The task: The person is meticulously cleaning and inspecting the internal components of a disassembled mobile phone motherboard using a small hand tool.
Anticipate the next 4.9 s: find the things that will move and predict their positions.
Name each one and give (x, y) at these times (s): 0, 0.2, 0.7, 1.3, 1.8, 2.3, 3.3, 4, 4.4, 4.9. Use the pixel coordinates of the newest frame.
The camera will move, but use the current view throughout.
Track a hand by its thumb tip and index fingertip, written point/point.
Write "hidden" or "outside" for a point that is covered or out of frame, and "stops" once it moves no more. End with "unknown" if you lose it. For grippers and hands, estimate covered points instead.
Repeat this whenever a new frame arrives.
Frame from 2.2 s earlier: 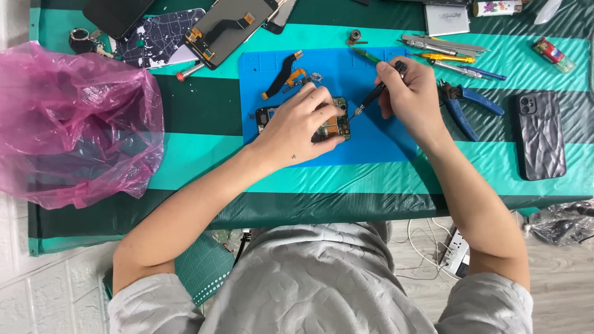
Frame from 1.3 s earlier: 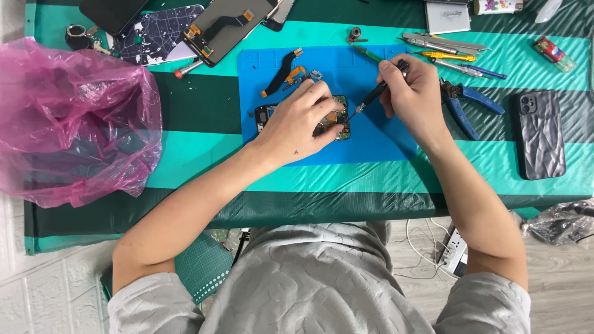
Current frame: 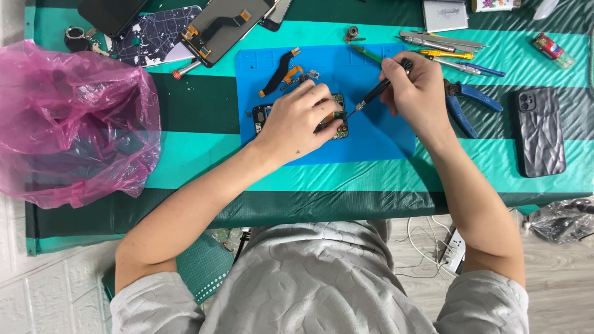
left hand: (342, 118)/(338, 109) (343, 116)/(339, 109) (343, 116)/(343, 109) (295, 68)/(294, 73) (343, 129)/(340, 112) (345, 128)/(344, 121) (312, 79)/(309, 72) (346, 140)/(347, 120) (347, 140)/(344, 122) (349, 138)/(345, 125)

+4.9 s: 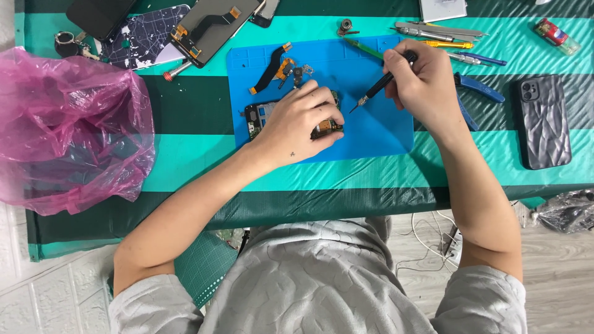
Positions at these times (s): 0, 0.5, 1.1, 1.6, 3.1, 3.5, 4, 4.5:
black precision screwdriver: (382, 82) (381, 87) (370, 130) (398, 108) hidden hidden hidden hidden
left hand: (345, 135)/(340, 122) (337, 123)/(337, 126) (336, 142)/(354, 112) (336, 138)/(332, 119) (331, 140)/(321, 112) stops
right hand: (386, 52)/(385, 78) (381, 59)/(383, 82) (359, 142)/(376, 129) (393, 113)/(411, 115) (339, 137)/(333, 129) (339, 136)/(333, 131) (334, 133)/(332, 126) (333, 135)/(336, 125)

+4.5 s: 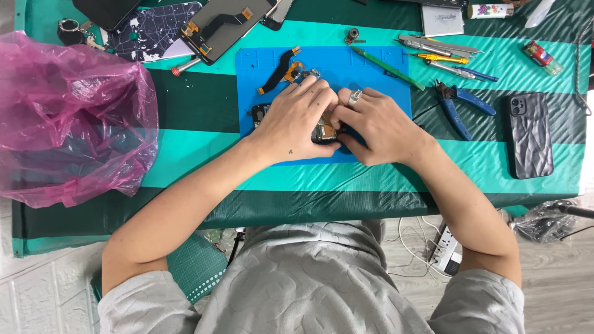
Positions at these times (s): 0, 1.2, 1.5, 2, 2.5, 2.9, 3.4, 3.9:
left hand: (335, 143)/(330, 112) (341, 130)/(339, 135) (340, 125)/(338, 131) (272, 72)/(271, 83) (271, 76)/(278, 84) (261, 54)/(262, 66) (269, 49)/(271, 57) (328, 141)/(335, 101)
right hand: (337, 138)/(341, 129) (349, 134)/(349, 129) (346, 135)/(346, 125) (356, 120)/(351, 105) (356, 119)/(348, 102) (355, 118)/(348, 103) (353, 117)/(347, 102) (342, 140)/(350, 123)

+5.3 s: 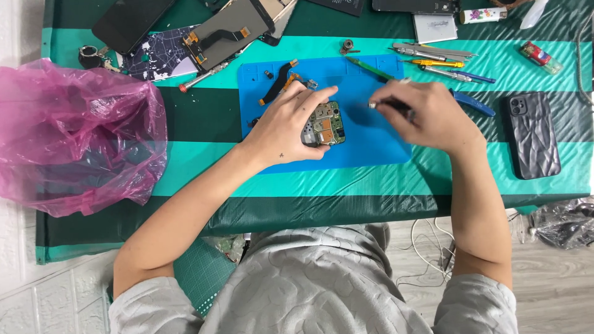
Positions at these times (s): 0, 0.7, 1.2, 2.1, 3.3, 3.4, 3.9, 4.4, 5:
black precision screwdriver: (394, 105) (394, 98) (384, 91) (377, 90) (377, 92) (377, 92) (366, 91) (367, 100) (388, 83)
opened phone chassis with motherboard: (300, 128) (300, 130) (301, 130) (302, 131) (307, 127) (307, 127) (311, 134) stops
left hand: (323, 146)/(335, 91) (333, 146)/(345, 104) (334, 144)/(345, 107) (335, 144)/(347, 109) (334, 137)/(348, 117) (334, 138)/(348, 116) (339, 158)/(343, 101) (343, 154)/(346, 110) (340, 156)/(351, 123)
right hand: (379, 107)/(370, 103) (379, 105)/(387, 98) (372, 102)/(380, 67) (368, 112)/(375, 64) (366, 110)/(374, 66) (365, 111)/(375, 66) (348, 107)/(383, 65) (353, 112)/(383, 79) (368, 102)/(419, 51)

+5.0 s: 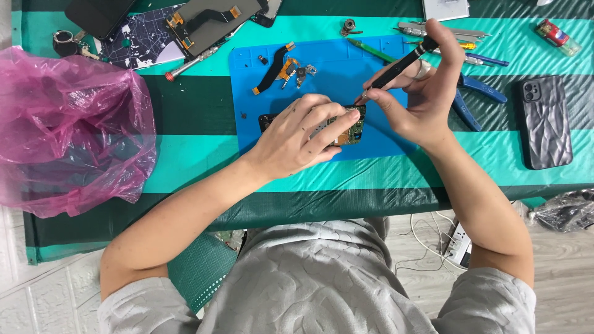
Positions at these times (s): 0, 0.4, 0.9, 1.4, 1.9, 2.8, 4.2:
black precision screwdriver: (394, 71) (374, 86) (361, 90) (350, 94) (348, 96) (347, 100) (357, 90)
left hand: (341, 148)/(353, 115) (343, 146)/(348, 107) (339, 146)/(352, 85) (335, 148)/(348, 83) (334, 153)/(346, 87) (339, 158)/(339, 87) (339, 155)/(340, 87)
right hand: (371, 91)/(430, 33) (355, 99)/(392, 63) (345, 108)/(342, 102) (340, 102)/(345, 72) (339, 102)/(341, 77) (347, 104)/(342, 87) (355, 91)/(354, 83)

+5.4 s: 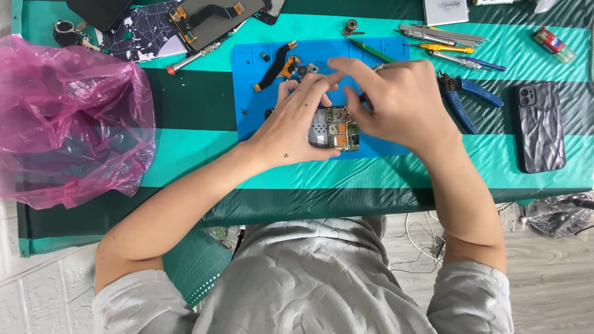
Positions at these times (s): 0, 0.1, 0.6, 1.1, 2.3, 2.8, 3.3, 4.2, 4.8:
black precision screwdriver: (363, 97) (358, 100) (367, 94) (373, 88) (371, 90) (373, 90) (395, 65) (443, 45) (433, 65)
left hand: (342, 156)/(340, 78) (341, 155)/(340, 82) (341, 156)/(344, 79) (341, 157)/(344, 80) (341, 158)/(343, 82) (338, 121)/(334, 76) (316, 66)/(309, 30) (354, 47)/(377, 14) (348, 46)/(374, 19)
right hand: (350, 82)/(335, 65) (361, 118)/(326, 66) (332, 89)/(344, 48) (363, 74)/(355, 36) (357, 75)/(352, 36) (359, 76)/(360, 31) (384, 47)/(401, 3) (437, 22)/outside (418, 48)/outside

